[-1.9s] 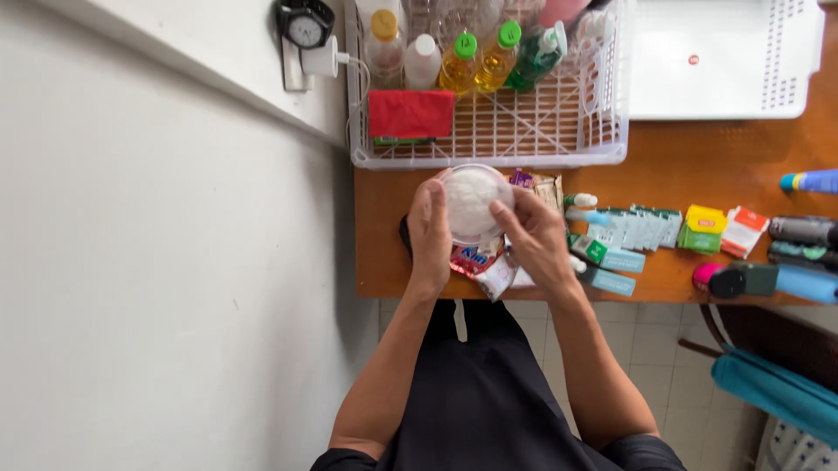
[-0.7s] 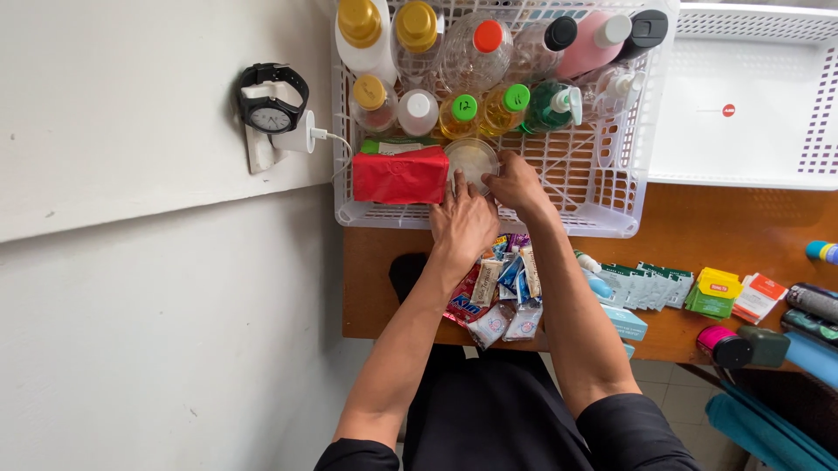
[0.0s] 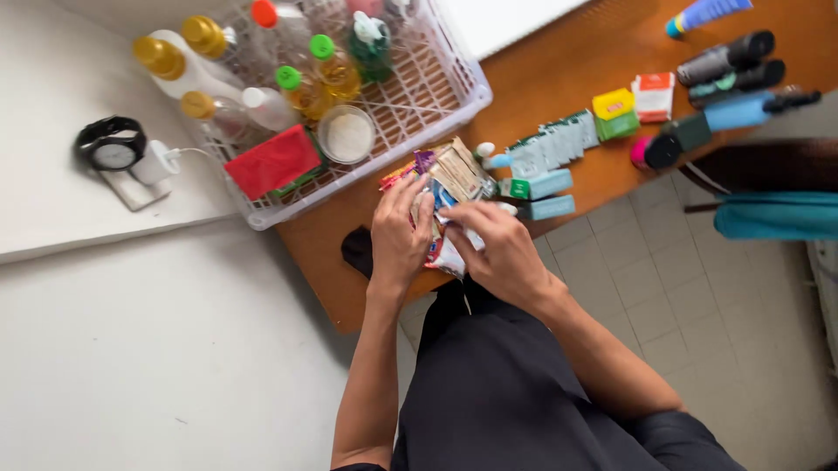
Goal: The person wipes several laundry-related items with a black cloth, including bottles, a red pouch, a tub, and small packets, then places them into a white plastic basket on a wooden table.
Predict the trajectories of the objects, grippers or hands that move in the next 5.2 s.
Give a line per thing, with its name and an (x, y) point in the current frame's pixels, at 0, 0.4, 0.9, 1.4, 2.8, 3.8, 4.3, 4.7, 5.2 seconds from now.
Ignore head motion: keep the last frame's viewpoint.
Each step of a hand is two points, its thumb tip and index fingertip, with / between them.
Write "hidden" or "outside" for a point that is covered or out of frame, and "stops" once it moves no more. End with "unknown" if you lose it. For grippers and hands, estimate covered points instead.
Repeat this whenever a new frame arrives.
light blue box: (553, 207) (553, 207) (568, 206) (581, 217) (380, 333) (398, 326) (373, 339) (401, 339) (387, 339)
black cloth: (357, 250) (357, 250) (357, 250) (357, 250) (360, 292) (402, 270) (394, 304) (399, 276) (396, 276)
left hand: (429, 196)/(423, 177) (522, 245)/(521, 225) (555, 236)/(552, 217) (567, 256)/(548, 211) (331, 331)/(363, 321) (348, 340)/(372, 317) (338, 371)/(352, 350) (378, 362)/(352, 326) (365, 377)/(326, 344)
right hand: (451, 232)/(443, 211) (589, 216)/(605, 196) (549, 210)/(601, 178) (569, 229)/(618, 179) (348, 329)/(347, 315) (385, 320)/(383, 300) (383, 380)/(359, 354) (381, 338)/(375, 321) (388, 331)/(379, 318)

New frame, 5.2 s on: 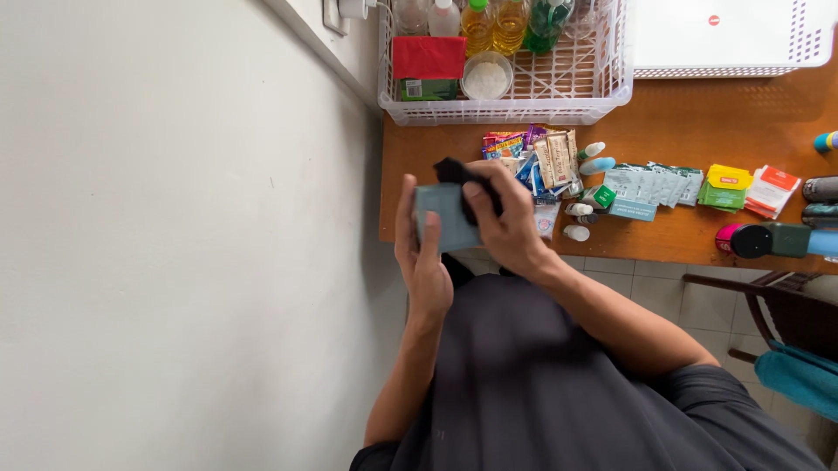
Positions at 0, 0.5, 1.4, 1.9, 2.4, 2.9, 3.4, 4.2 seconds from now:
light blue box: (445, 217) (447, 225) (450, 201) (408, 196) (436, 214) (421, 215) (427, 209) (431, 200)
black cloth: (469, 188) (469, 191) (485, 166) (430, 216) (450, 200) (443, 211) (453, 209) (470, 184)
left hand: (426, 217)/(404, 181) (442, 215)/(417, 212) (430, 205)/(428, 184) (410, 208)/(418, 178) (405, 199)/(446, 185) (398, 201)/(448, 182) (395, 204)/(435, 191) (406, 207)/(423, 198)
right hand: (468, 186)/(465, 174) (460, 194)/(456, 172) (488, 177)/(487, 143) (452, 250)/(444, 220) (465, 208)/(452, 179) (430, 246)/(429, 192) (427, 233)/(431, 172) (434, 204)/(443, 172)

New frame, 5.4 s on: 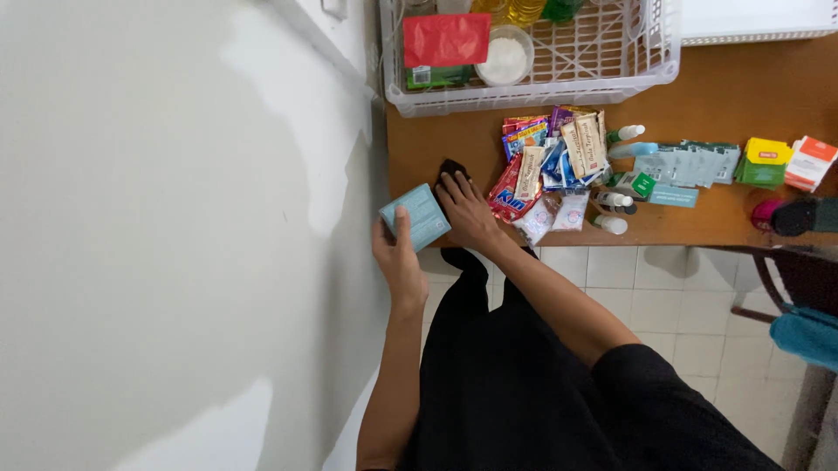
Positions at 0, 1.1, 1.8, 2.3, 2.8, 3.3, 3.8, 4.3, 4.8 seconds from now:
light blue box: (415, 218) (568, 30) (554, 35) (567, 28) stops
light blue box: (673, 196) (673, 196) (673, 196) (673, 196) (673, 196) (670, 193) (654, 208) (418, 232) (418, 206)
left hand: (400, 212)/(404, 207) (579, 53)/(564, 44) (575, 73)/(561, 56) (618, 74)/(609, 54) (667, 209)/(672, 188) (690, 195)/(692, 175) (671, 204)/(644, 175) (406, 229)/(402, 226) (404, 202)/(400, 197)
right hand: (448, 223)/(437, 183) (582, 34)/(592, 24) (567, 49)/(568, 43) (739, 26)/(738, 8) (696, 208)/(713, 172) (695, 205)/(706, 185) (712, 195)/(696, 169) (443, 196)/(444, 158) (479, 211)/(459, 185)

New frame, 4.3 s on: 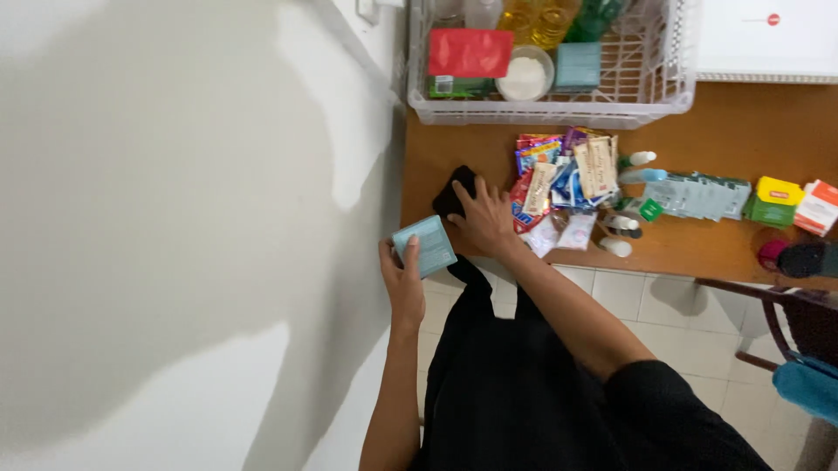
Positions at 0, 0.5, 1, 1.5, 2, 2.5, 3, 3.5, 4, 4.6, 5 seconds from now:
light blue box: (424, 246) (426, 221) (514, 230) (527, 217) (526, 214) (546, 218) (528, 210) (530, 209) (521, 226) (510, 218) (509, 217)
black cloth: (454, 192) (463, 206) (522, 190) (547, 198) (562, 200) (582, 188) (589, 194) (579, 201) (562, 221) (554, 222) (561, 223)
left hand: (413, 240)/(410, 238) (414, 215)/(411, 212) (486, 197)/(507, 204) (517, 192)/(538, 191) (542, 215)/(522, 202) (565, 225)/(531, 183) (540, 222)/(505, 204) (549, 220)/(510, 190) (529, 214)/(506, 203) (510, 218)/(514, 209) (502, 214)/(509, 203)
right hand: (452, 216)/(456, 180) (482, 231)/(465, 204) (548, 216)/(534, 175) (571, 233)/(576, 206) (567, 218)/(587, 192) (583, 206)/(596, 174) (588, 208)/(598, 181) (572, 209)/(581, 188) (587, 213)/(553, 203) (561, 240)/(563, 189) (549, 234)/(541, 223)

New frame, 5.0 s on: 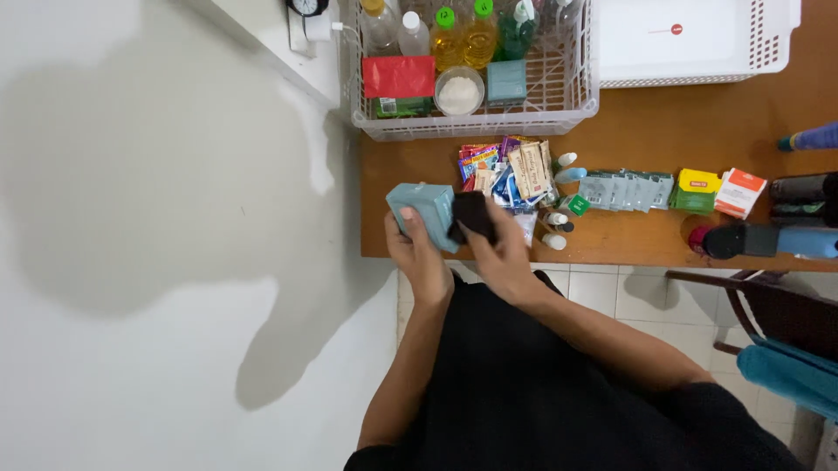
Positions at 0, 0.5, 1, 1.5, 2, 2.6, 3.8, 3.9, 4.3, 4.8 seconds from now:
light blue box: (423, 215) (445, 224) (390, 218) (375, 232) (443, 168) (519, 66) (506, 72) stops
black cloth: (473, 217) (478, 200) (428, 232) (421, 187) stops
left hand: (407, 211)/(420, 202) (440, 223)/(427, 198) (384, 223)/(386, 214) (361, 235)/(361, 236) (430, 169)/(430, 168) (530, 88)/(518, 79) (506, 74)/(504, 63) (474, 93)/(476, 81) (454, 219)/(454, 213) (474, 258)/(475, 259)
right hand: (459, 227)/(454, 218) (459, 218)/(463, 194) (445, 263)/(419, 232) (421, 214)/(411, 185) (466, 178)/(475, 152) (541, 74)/(550, 60) (558, 59)/(556, 46) (552, 84)/(552, 71) (493, 236)/(497, 224) (495, 254)/(497, 245)

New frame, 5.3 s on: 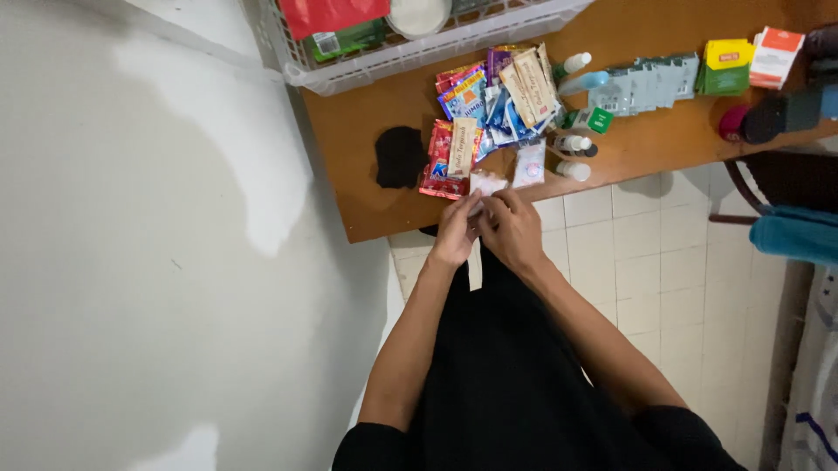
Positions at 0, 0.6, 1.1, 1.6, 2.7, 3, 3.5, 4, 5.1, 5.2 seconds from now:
black cloth: (399, 157) (388, 151) (357, 190) (398, 161) (445, 204) (406, 196) (404, 218) (436, 221) (376, 171) (381, 183)
small white powder packet: (486, 190) (353, 215) (338, 206) (398, 217) (405, 186) (398, 151) (366, 208) (372, 215) (343, 201) (352, 186)
left hand: (474, 194)/(482, 195) (344, 219)/(354, 206) (340, 220)/(362, 204) (371, 196)/(401, 181) (388, 179)/(394, 139) (362, 219)/(394, 157) (344, 225)/(372, 172) (342, 213)/(344, 182) (320, 200)/(326, 187) (336, 185)/(341, 174)
right hand: (485, 213)/(483, 203) (378, 192)/(367, 163) (377, 229)/(355, 214) (423, 222)/(391, 200) (454, 226)/(440, 190) (420, 258)/(393, 247) (408, 253)/(382, 247) (458, 223)/(426, 194) (394, 192)/(378, 175) (400, 169)/(391, 146)

